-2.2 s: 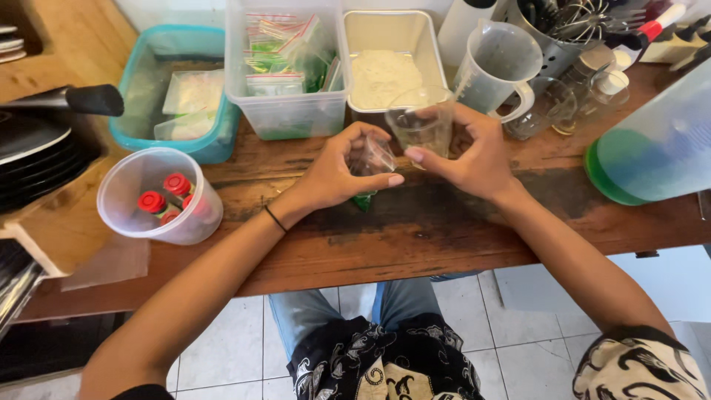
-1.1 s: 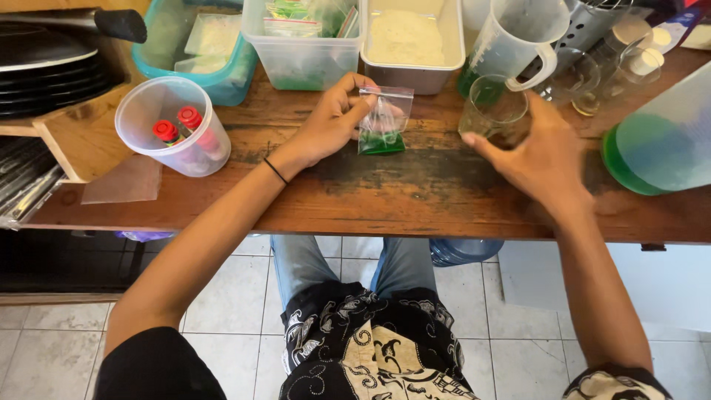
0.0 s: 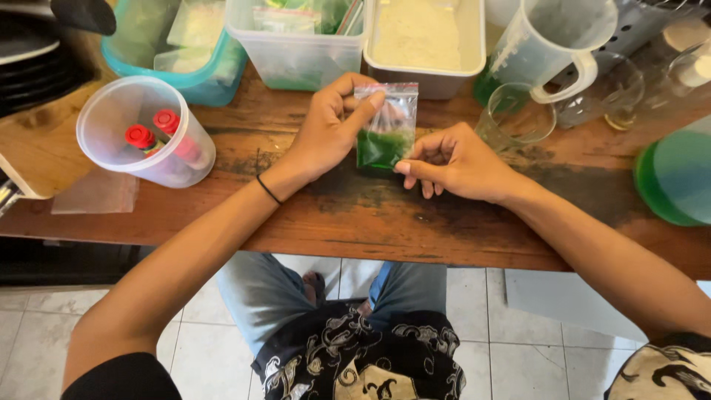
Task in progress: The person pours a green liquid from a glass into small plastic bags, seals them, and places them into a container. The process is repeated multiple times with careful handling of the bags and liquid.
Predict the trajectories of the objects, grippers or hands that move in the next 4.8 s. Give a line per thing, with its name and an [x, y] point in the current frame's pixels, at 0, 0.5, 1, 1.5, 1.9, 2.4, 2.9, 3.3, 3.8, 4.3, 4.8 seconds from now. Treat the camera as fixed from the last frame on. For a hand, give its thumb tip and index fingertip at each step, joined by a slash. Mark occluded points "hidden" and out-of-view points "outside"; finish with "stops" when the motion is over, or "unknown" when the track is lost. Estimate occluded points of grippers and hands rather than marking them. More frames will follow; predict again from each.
small zip bag of green liquid: [386, 128] [385, 140] [390, 149] [394, 152] [387, 147] [391, 148] [396, 148] [393, 152] [389, 141] [384, 147] [383, 141]
left hand: [381, 97]/[383, 98] [388, 110]/[389, 101] [388, 109]/[389, 114] [396, 126]/[391, 123] [393, 119]/[392, 118] [386, 114]/[391, 121] [393, 119]/[397, 125] [393, 125]/[395, 127] [387, 115]/[391, 120] [387, 113]/[390, 112] [383, 108]/[386, 107]
right hand: [396, 168]/[405, 182] [392, 117]/[387, 125] [417, 107]/[405, 143] [406, 111]/[406, 152] [402, 117]/[399, 147] [410, 120]/[403, 148] [403, 125]/[401, 138] [400, 126]/[400, 143] [407, 119]/[401, 142] [411, 116]/[401, 146] [409, 122]/[399, 137]

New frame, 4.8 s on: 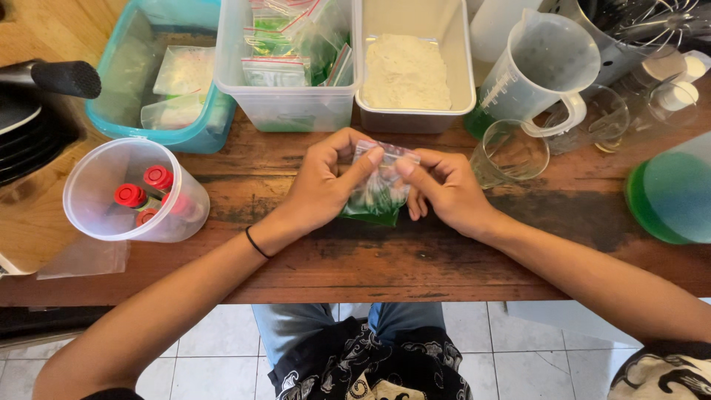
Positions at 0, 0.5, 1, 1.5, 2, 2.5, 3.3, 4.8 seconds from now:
small zip bag of green liquid: [380, 184] [377, 176] [386, 181] [379, 170] [386, 170] [379, 187] [382, 134] [307, 46]
left hand: [378, 153]/[381, 150] [372, 146]/[375, 140] [371, 155]/[375, 156] [375, 152]/[374, 132] [390, 173]/[390, 137] [393, 168]/[397, 173] [365, 153]/[353, 115] [335, 121]/[326, 142]
right hand: [405, 165]/[396, 180] [383, 212]/[379, 207] [400, 195]/[387, 205] [396, 186]/[384, 192] [403, 174]/[392, 166] [414, 169]/[398, 165] [364, 130]/[364, 127] [319, 36]/[305, 55]

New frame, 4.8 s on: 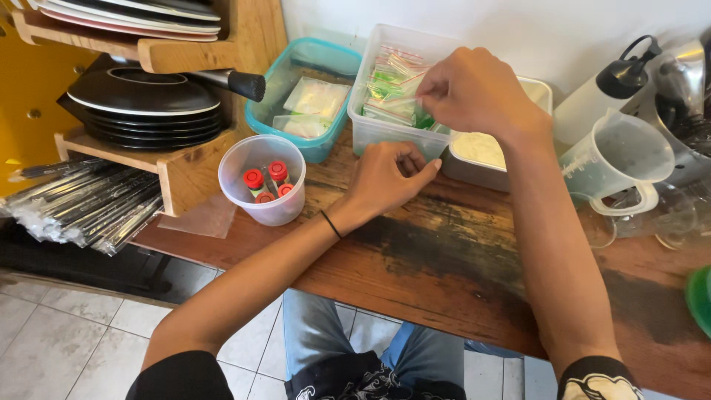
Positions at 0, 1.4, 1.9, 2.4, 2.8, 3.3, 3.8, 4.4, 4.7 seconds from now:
empty small zip bag: hidden [286, 99] [286, 114] [305, 85] [461, 206] [461, 218] [447, 214] [441, 212] [450, 206]
left hand: [437, 163]/[422, 179] [413, 185]/[397, 184] [420, 180]/[411, 183] [430, 180]/[418, 188] [445, 184]/[452, 173] [455, 192]/[458, 186] [459, 214]/[459, 193] [488, 217]/[478, 201] [471, 226]/[465, 207]
right hand: [441, 98]/[423, 109] [321, 121]/[293, 133] [305, 105]/[294, 107] [306, 94]/[313, 90] [447, 197]/[458, 213] [464, 226]/[468, 215] [465, 214]/[455, 210] [462, 214]/[454, 224] [468, 210]/[456, 207]

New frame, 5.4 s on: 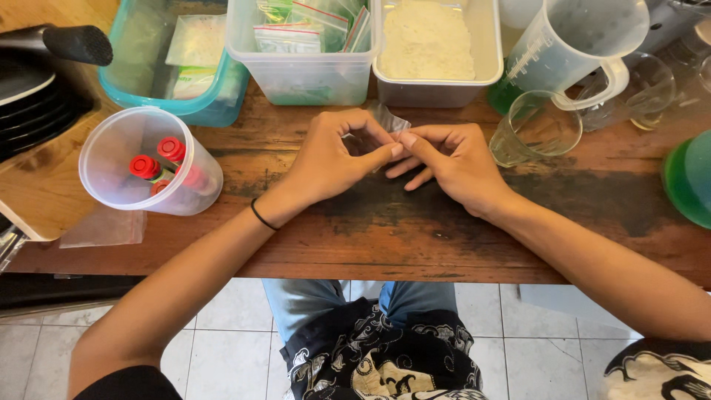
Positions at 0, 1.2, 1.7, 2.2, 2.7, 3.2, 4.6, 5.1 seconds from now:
empty small zip bag: [380, 129] [384, 143] [387, 142] [383, 143] [395, 147] [388, 161] [385, 150] [382, 135]
left hand: [400, 150]/[394, 145] [398, 149]/[397, 142] [397, 143]/[395, 143] [399, 144]/[396, 143] [397, 141]/[395, 141] [396, 131]/[405, 125] [411, 191]/[412, 111] [395, 168]/[398, 101]
right hand: [403, 135]/[388, 135] [401, 138]/[386, 146] [393, 143]/[391, 147] [403, 139]/[396, 143] [407, 133]/[401, 142] [403, 140]/[400, 147] [396, 167]/[395, 145] [407, 130]/[398, 129]

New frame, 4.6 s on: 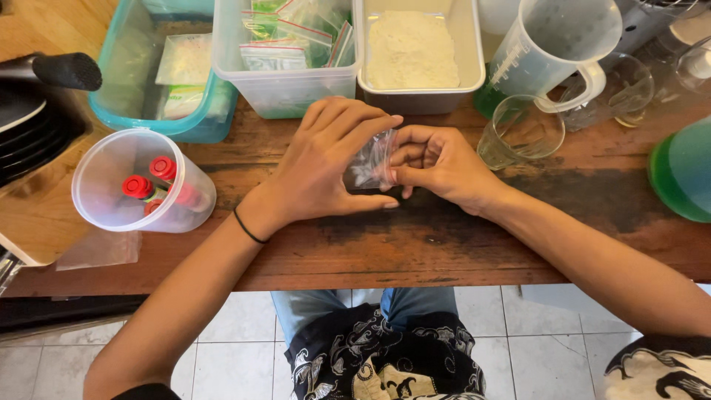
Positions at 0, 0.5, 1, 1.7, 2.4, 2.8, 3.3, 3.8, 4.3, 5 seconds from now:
clear drinking glass: [521, 132] [521, 132] [521, 132] [521, 132] [521, 132] [521, 132] [521, 132] [521, 132] [483, 148] [486, 153]
empty small zip bag: [373, 161] [370, 146] [370, 143] [370, 159] [372, 154] [376, 164] [376, 174] [342, 158] stops
small plastic measuring jug: [550, 50] [550, 50] [550, 50] [550, 50] [550, 50] [550, 50] [550, 50] [550, 50] [551, 59] [605, 112]
left hand: [401, 200]/[398, 122] [385, 178]/[384, 112] [372, 131]/[376, 148] [390, 193]/[393, 131] [387, 197]/[392, 134] [395, 205]/[406, 147] [405, 208]/[422, 150] [525, 194]/[521, 83] [494, 186]/[501, 105] [480, 196]/[493, 130]
right hand: [386, 176]/[384, 155] [395, 140]/[386, 139] [394, 145]/[385, 145] [389, 150]/[380, 149] [426, 191]/[418, 170] [453, 220]/[450, 204] [450, 223]/[450, 204] [613, 73]/[645, 74] [607, 55]/[592, 77] outside

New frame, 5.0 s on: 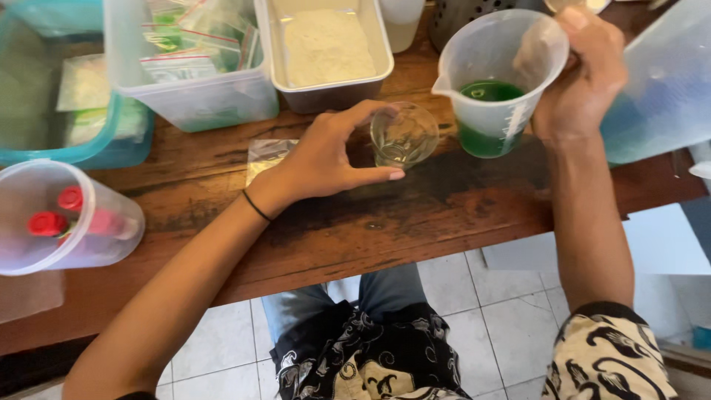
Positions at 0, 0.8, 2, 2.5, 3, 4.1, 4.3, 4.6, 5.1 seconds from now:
small plastic measuring jug: [498, 84] [483, 104] [478, 102] [476, 102] [475, 103] [474, 102] [473, 102] [475, 105] [476, 90]
right hand: [568, 22]/[573, 68] [520, 49]/[536, 87] [508, 45]/[536, 85] [505, 43]/[533, 85] [503, 42]/[528, 85] [500, 43]/[528, 84] [501, 43]/[529, 83] [512, 52]/[530, 95] [550, 75]/[526, 105]

